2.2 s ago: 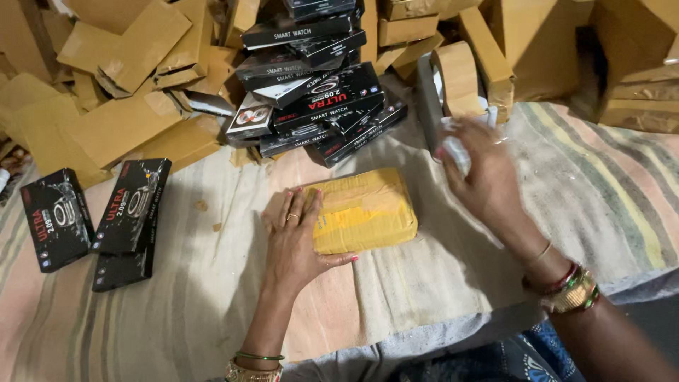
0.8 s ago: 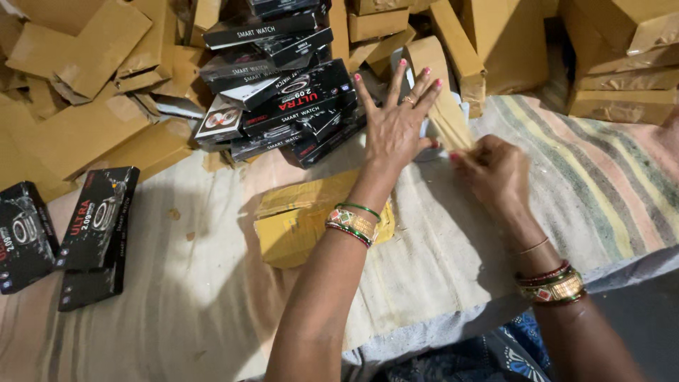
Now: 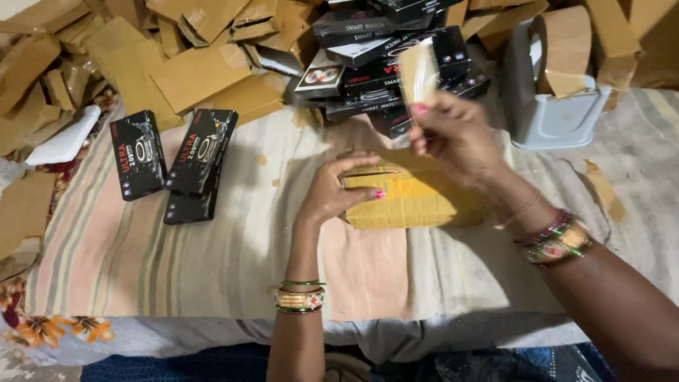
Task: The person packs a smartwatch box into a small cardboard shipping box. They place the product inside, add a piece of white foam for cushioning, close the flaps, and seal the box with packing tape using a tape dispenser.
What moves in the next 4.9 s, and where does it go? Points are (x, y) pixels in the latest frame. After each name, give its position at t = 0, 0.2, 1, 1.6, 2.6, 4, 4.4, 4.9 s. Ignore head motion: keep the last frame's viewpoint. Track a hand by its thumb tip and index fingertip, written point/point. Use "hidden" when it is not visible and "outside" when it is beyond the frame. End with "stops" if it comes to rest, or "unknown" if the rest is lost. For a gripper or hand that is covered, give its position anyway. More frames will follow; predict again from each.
small yellow taped cardboard box: (414, 192) (404, 188) (413, 186) (417, 186) (414, 179) (418, 182) (408, 186) (406, 181)
strip of brown packing tape: (418, 76) (376, 103) (372, 138) (376, 167) (392, 166) hidden hidden hidden
left hand: (379, 197)/(377, 157) (372, 196)/(366, 170) (376, 172)/(376, 164) (372, 177)/(372, 161) (381, 180)/(370, 158) (358, 171)/(363, 153) (358, 170)/(363, 154) (499, 135)/(510, 57)
right hand: (424, 111)/(422, 116) (386, 124)/(387, 133) (379, 133)/(387, 152) (383, 165)/(406, 172) (455, 154)/(493, 136) (346, 232)/(365, 174) (419, 203)/(442, 146) (565, 85)/(590, 80)

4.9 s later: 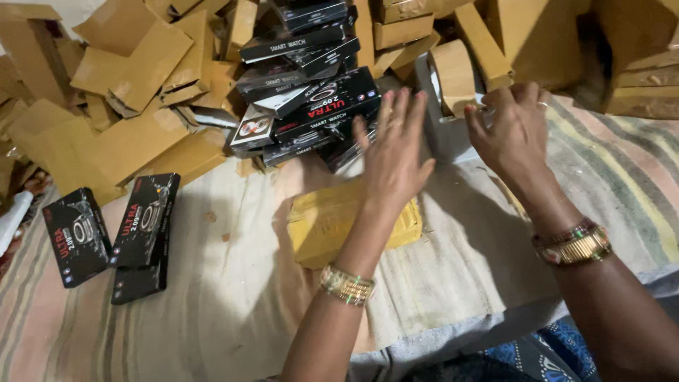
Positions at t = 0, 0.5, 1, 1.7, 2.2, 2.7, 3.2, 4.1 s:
small yellow taped cardboard box: (352, 221) (352, 221) (352, 221) (352, 221) (333, 236) (370, 217) (370, 227) (369, 229)
strip of brown packing tape: hidden hidden (481, 127) (512, 132) (368, 197) (447, 164) (392, 149) (363, 203)
left hand: (425, 163)/(415, 97) (441, 110)/(460, 61) (454, 145)/(474, 85) (327, 231)/(267, 228) (302, 210)/(268, 203) (372, 211)/(352, 158) (388, 199)/(356, 164) (371, 207)/(347, 172)
right hand: (467, 112)/(485, 105) (467, 104)/(487, 110) (486, 152)/(489, 161) (505, 146)/(499, 149) (376, 196)/(365, 202) (450, 160)/(449, 155) (410, 149)/(424, 154) (370, 199)/(390, 190)

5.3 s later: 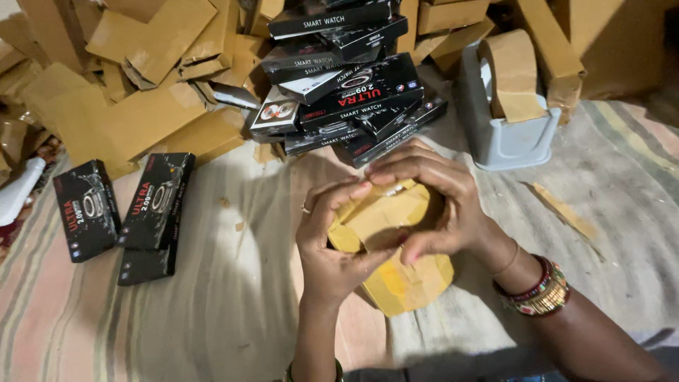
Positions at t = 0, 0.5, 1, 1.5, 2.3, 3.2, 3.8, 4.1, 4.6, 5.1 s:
small yellow taped cardboard box: (395, 244) (393, 236) (393, 255) (398, 255) (393, 255) (362, 255) (378, 265) (379, 257) (374, 259) (402, 233)
left hand: (405, 239)/(364, 189) (411, 245)/(366, 199) (392, 220)/(367, 210) (359, 204)/(355, 192) (380, 231)/(357, 200) (300, 228)/(299, 230) (360, 200)/(331, 177) (365, 189)/(340, 166) (339, 191)/(318, 172) (370, 217)/(346, 212)
right hand: (404, 270)/(381, 178) (401, 267)/(388, 186) (391, 208)/(385, 195) (408, 196)/(376, 204) (392, 183)/(383, 179) (365, 209)/(372, 168) (350, 281)/(360, 221) (372, 299)/(385, 231) (375, 308)/(392, 233) (458, 245)/(448, 180)

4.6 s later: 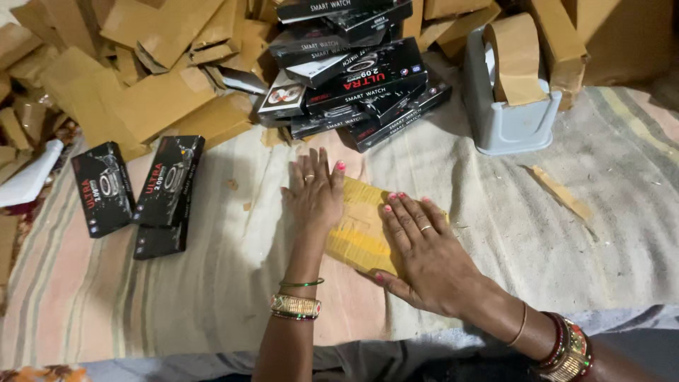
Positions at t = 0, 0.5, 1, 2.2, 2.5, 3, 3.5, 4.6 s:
small yellow taped cardboard box: (373, 228) (401, 203) (428, 194) (428, 194) (412, 202) (399, 190) (373, 206) (369, 217)
strip of brown packing tape: hidden hidden hidden (639, 116) (646, 130) (564, 96) (406, 95) (379, 222)
left hand: (342, 164)/(322, 145) (371, 189)/(348, 185) (498, 114)/(543, 32) (502, 114)/(493, 64) (432, 168)/(431, 136) (401, 173)/(377, 111) (403, 198)/(358, 142) (375, 214)/(350, 192)
right hand: (373, 273)/(391, 202) (455, 214)/(448, 150) (537, 72)/(552, 81) (629, 133)/(639, 144) (654, 157)/(634, 148) (562, 150)/(553, 130) (411, 142)/(411, 104) (402, 231)/(399, 215)

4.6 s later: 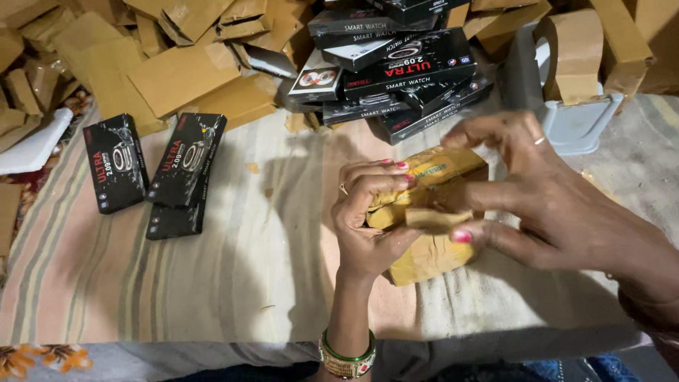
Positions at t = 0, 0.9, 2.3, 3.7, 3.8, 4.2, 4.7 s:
small yellow taped cardboard box: (426, 214) (428, 216) (425, 236) (408, 197) stops
strip of brown packing tape: (437, 220) (455, 207) hidden hidden hidden hidden hidden
strip of brown packing tape: hidden hidden hidden hidden hidden (581, 105) (645, 128)
left hand: (426, 212)/(404, 186) (441, 219)/(403, 199) (422, 234)/(409, 212) (535, 124)/(599, 34) (544, 119)/(598, 31) (525, 114)/(587, 52) (513, 132)/(511, 81)
right hand: (464, 232)/(461, 214) (476, 211)/(512, 170) (440, 205)/(422, 196) (580, 74)/(593, 84) (582, 72)/(591, 80) (591, 117)/(593, 131) (642, 136)/(666, 143)

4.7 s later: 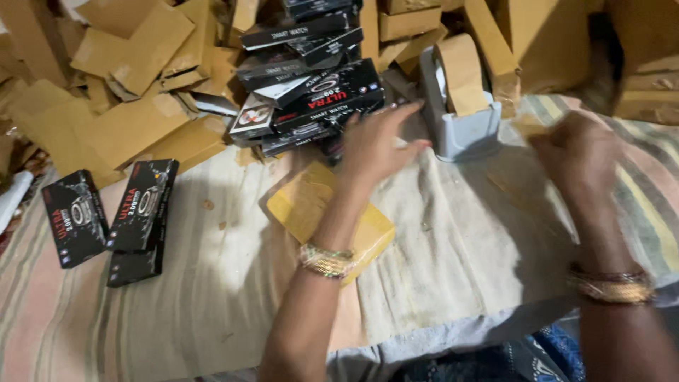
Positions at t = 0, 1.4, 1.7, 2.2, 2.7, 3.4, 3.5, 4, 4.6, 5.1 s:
small yellow taped cardboard box: (331, 221) (358, 239) (359, 247) (347, 235) (344, 242) (333, 243) (338, 244) (330, 240) (326, 236) (335, 236)
strip of brown packing tape: (530, 127) (486, 239) (513, 248) (457, 260) (398, 275) (360, 249) (375, 244) hidden hidden hidden
left hand: (421, 146)/(410, 104) (390, 268)/(356, 197) (392, 286)/(368, 205) (398, 260)/(371, 207) (395, 276)/(370, 212) (387, 270)/(370, 225) (372, 259)/(368, 221) (341, 247)/(350, 206) (325, 244)/(334, 210) (355, 260)/(349, 206)
right hand: (530, 134)/(548, 138) (496, 231)/(489, 223) (517, 244)/(505, 236) (474, 252)/(468, 239) (418, 276)/(416, 251) (391, 257)/(380, 221) (403, 246)/(400, 202) (367, 273)/(358, 256) (371, 240)/(366, 241) (379, 234)/(355, 224)

